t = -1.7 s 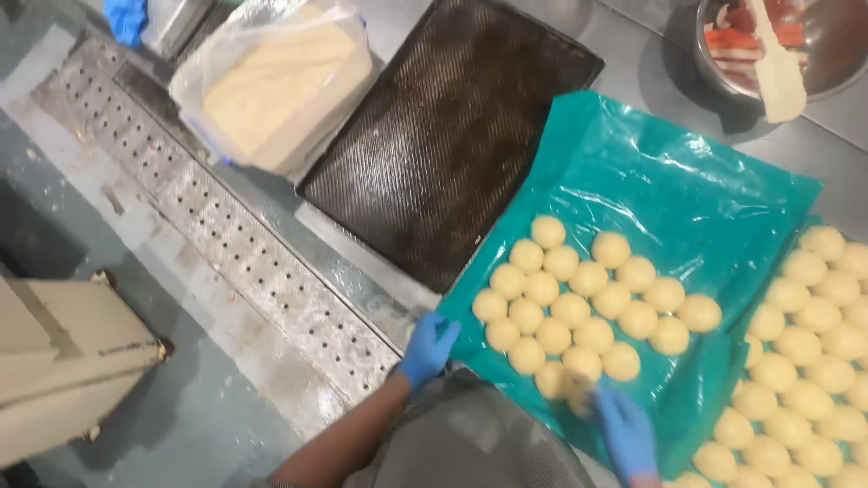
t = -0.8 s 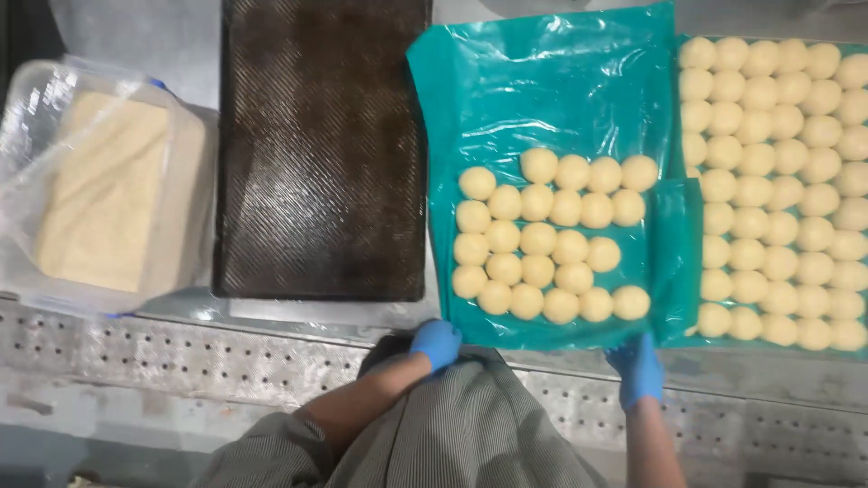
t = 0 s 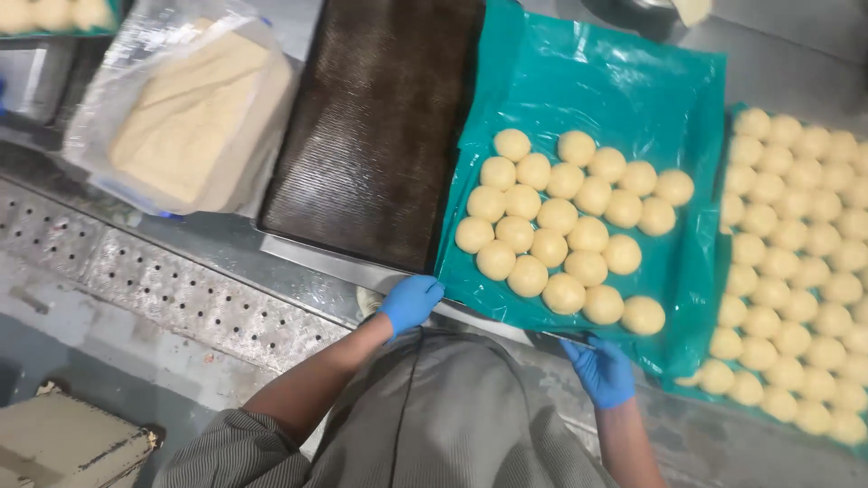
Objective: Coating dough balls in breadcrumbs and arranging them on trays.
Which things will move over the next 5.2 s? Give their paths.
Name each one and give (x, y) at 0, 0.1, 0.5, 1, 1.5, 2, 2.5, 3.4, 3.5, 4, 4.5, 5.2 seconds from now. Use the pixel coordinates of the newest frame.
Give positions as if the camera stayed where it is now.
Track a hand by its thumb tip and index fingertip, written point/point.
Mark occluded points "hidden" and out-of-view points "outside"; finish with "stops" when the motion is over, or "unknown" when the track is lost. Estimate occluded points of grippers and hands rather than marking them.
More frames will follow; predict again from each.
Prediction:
tray with green plastic liner: (586, 190) (575, 187) (529, 181) (424, 146) (392, 103) (411, 86) stops
dough ball: (576, 148) (576, 148) (576, 148) (576, 148) (576, 148) (576, 148) (438, 147) (311, 136) (288, 160) (207, 167) (152, 167) (167, 147)
dough ball: (606, 164) (606, 164) (606, 164) (606, 164) (606, 164) (606, 164) (461, 156) (580, 68) (589, 62) (335, 67) (251, 94) outside
dough ball: (637, 178) (637, 178) (637, 178) (637, 178) (637, 178) (637, 178) (557, 122) (447, 47) (399, 57) stops
left hand: (443, 287)/(435, 297) (400, 248)/(391, 262) (250, 196)/(226, 179) (255, 179)/(253, 163) (252, 136)/(269, 142) (360, 142)/(339, 108) (413, 119)/(427, 97) (227, 91)/(256, 81) (197, 115)/(229, 103) (81, 134)/(117, 115) (20, 133)/(62, 122) (88, 110)/(127, 103)
right hand: (596, 341)/(589, 317) (567, 323)/(564, 303) (486, 323)/(494, 295) (395, 300)/(395, 291) (476, 211)/(465, 220) (484, 168)/(498, 152) (421, 123)/(431, 106) (560, 25)/(539, 23) (561, 12)/(536, 13) (235, 12)/(231, 2) (169, 73)/(154, 48) outside

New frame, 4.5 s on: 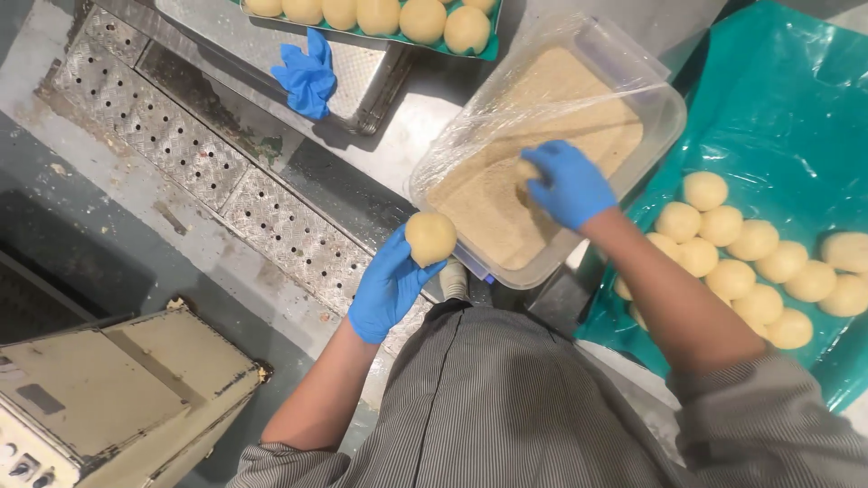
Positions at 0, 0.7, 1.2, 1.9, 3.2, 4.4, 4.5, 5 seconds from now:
dough ball: (430, 237) (536, 221) (593, 200) (560, 170) (756, 107) (816, 85) stops
dough ball: (530, 171) (761, 68) (712, 66) (770, 64) stops
dough ball: (848, 251) (848, 251) (848, 251) (848, 251) (848, 251) outside outside (820, 184)
dough ball: (704, 190) (704, 190) (704, 190) (704, 190) (704, 190) (665, 197) (670, 177) (610, 251)
left hand: (405, 242)/(421, 220) (484, 234)/(494, 215) (527, 214)/(538, 203) (449, 200)/(447, 174) (656, 250)/(654, 226) (673, 213)/(679, 189) (687, 194)/(680, 169) (608, 215)/(622, 202)
right hand: (531, 183)/(524, 154) (783, 59)/(777, 49) (727, 53)/(756, 35) (578, 164)/(558, 155) (755, 99)/(761, 95) (832, 271)/(829, 238) outside (767, 237)/(740, 188)

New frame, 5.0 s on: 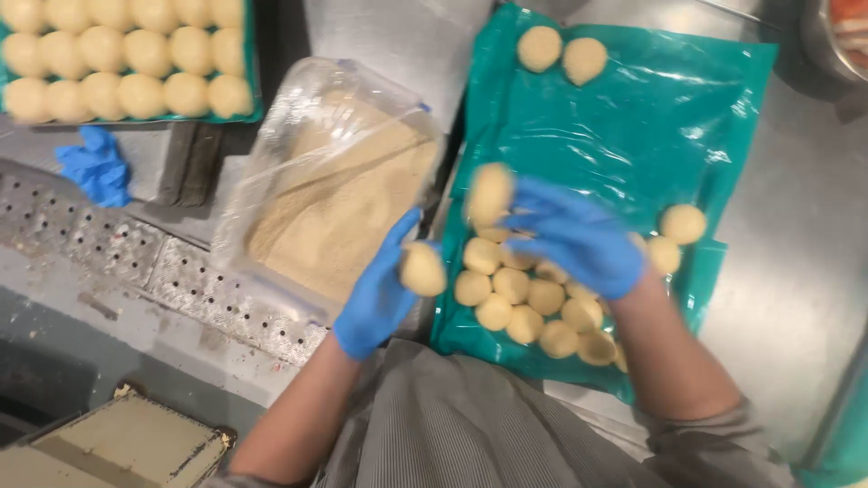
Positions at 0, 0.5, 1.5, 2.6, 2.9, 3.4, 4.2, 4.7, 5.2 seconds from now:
dough ball: (490, 194) (221, 220) (341, 218) (616, 94) (635, 71) stops
dough ball: (422, 268) (318, 254) (238, 310) (435, 264) (477, 212) (335, 222) (423, 181) (672, 110) (666, 75)
left hand: (399, 238)/(423, 218) (335, 214)/(361, 220) (239, 283)/(270, 274) (410, 270)/(426, 245) (449, 224)/(463, 188) (247, 259)/(270, 229) (277, 257)/(311, 236) (426, 236)/(441, 221) (569, 213)/(564, 187)
right hand: (530, 232)/(511, 186) (322, 171)/(308, 155) (379, 208)/(379, 196) (621, 88)/(638, 81) (542, 157)/(521, 142) (370, 206)/(364, 194) (472, 173)/(462, 152) (686, 112)/(690, 102) (652, 165)/(653, 162)

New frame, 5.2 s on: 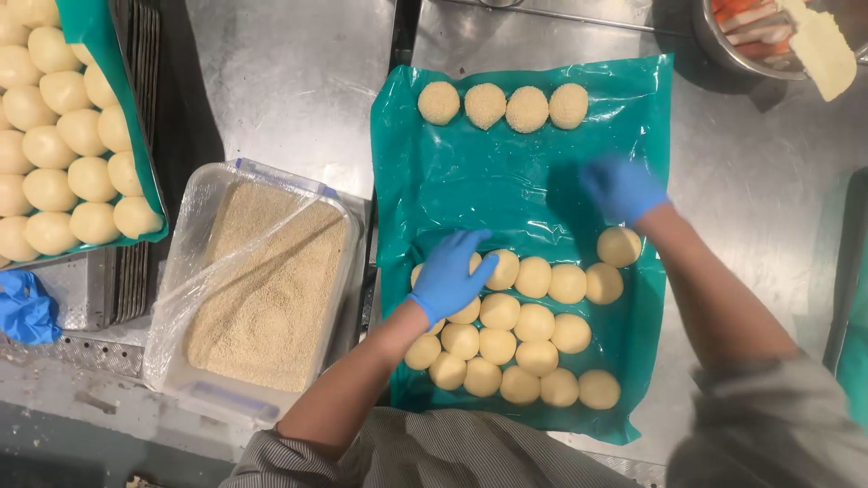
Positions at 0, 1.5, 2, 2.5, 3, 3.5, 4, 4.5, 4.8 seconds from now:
dough ball: (438, 102) (438, 102) (438, 102) (438, 102) (438, 102) (438, 102) (426, 79) (436, 91) (436, 91)
dough ball: (618, 245) (275, 273) (251, 286) (580, 182) (612, 97) (602, 82) (600, 81) (616, 97) (616, 97)
dough ball: (602, 283) (602, 283) (602, 283) (602, 283) (602, 283) (602, 283) (602, 283) (602, 283) (612, 303)
left hand: (493, 261)/(486, 231) (256, 391)/(266, 353) (228, 394)/(241, 355) (424, 339)/(424, 300) (444, 248)/(433, 220) (459, 221)/(450, 190) (439, 103)/(400, 80) (515, 242)/(512, 207) (570, 307)/(583, 270)
right hand: (584, 179)/(587, 173) (286, 279)/(280, 249) (277, 282)/(269, 256) (606, 179)/(599, 153) (625, 86)/(625, 78) (570, 243)/(573, 219) (593, 101)/(623, 51) (584, 218)/(584, 187) (586, 307)/(591, 274)

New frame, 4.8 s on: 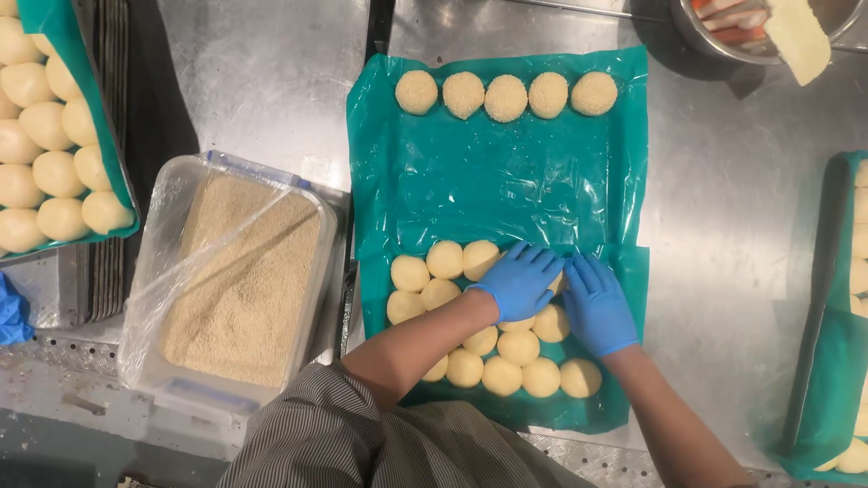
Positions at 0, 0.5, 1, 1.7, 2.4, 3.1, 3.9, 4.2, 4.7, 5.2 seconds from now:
dough ball: (586, 279) (604, 311) (647, 293) (237, 236) (316, 197) (411, 128) (393, 125) stops
dough ball: (555, 281) (569, 296) (483, 225) (292, 375) (265, 286) (257, 321) (429, 133) (436, 127) stops
dough ball: (500, 255) (492, 260) (484, 265) (384, 304) (384, 304) (384, 304) (401, 305) (408, 305) (388, 325) (173, 428)
dough ball: (481, 259) (481, 259) (481, 259) (481, 259) (481, 259) (481, 259) (481, 259) (451, 269) (470, 273) (419, 299)
left hand: (550, 295)/(561, 258) (561, 307)/(579, 285) (493, 223)/(489, 198) (294, 376)/(313, 346) (269, 292)/(272, 280) (230, 336)/(249, 299) (408, 268)/(398, 236) (406, 275)/(405, 244) (407, 307)/(423, 274) (248, 389)/(259, 330)
right hand: (566, 295)/(569, 261) (604, 315)/(606, 292) (681, 293)/(649, 277) (238, 242)/(232, 216) (326, 192)/(312, 174) (418, 125)/(429, 116) (422, 159)/(431, 111) (463, 288)/(420, 260) (467, 293)/(451, 269) (418, 284)/(405, 272)

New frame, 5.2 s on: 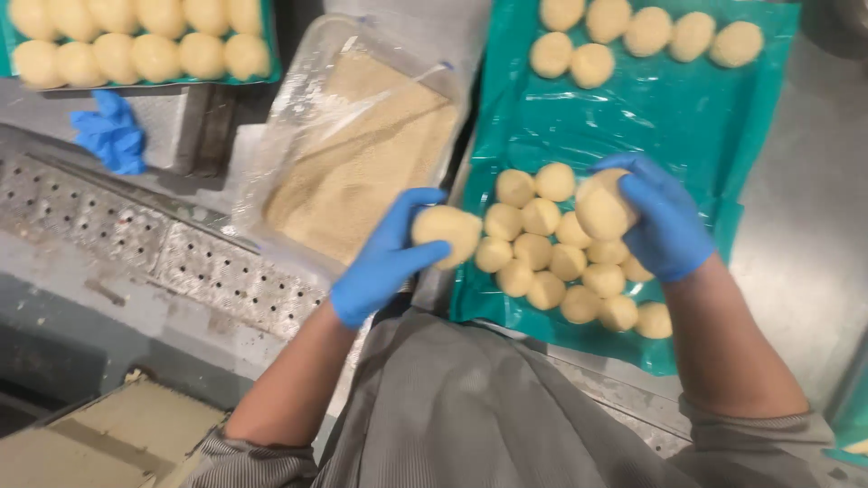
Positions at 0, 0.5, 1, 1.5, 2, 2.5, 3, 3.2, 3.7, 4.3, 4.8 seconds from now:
dough ball: (445, 235) (318, 195) (341, 196) (339, 189) (594, 173) (679, 96) (707, 85) stops
dough ball: (605, 205) (363, 161) (384, 149) (641, 100) (656, 95) (659, 79) stops
dough ball: (555, 180) (555, 180) (555, 180) (555, 180) (555, 180) (555, 180) (555, 180) (558, 184) (565, 192) (479, 207) (358, 149)
left hand: (445, 246)/(451, 198) (330, 206)/(316, 179) (345, 211)/(345, 192) (306, 188)/(332, 174) (585, 201)/(581, 168) (566, 188)/(566, 144) (550, 204)/(559, 173) (570, 198)/(602, 181) (552, 195)/(573, 188) (460, 207)/(456, 163) (256, 223)/(254, 193)
right hand: (627, 182)/(601, 175) (365, 166)/(372, 141) (394, 149)/(398, 133) (655, 90)/(652, 72) (663, 97)/(693, 68) (657, 106)/(696, 74) (679, 147)/(718, 116) (662, 215)/(688, 191) (648, 309)/(673, 296) (515, 206)/(502, 182) (357, 168)/(354, 159)

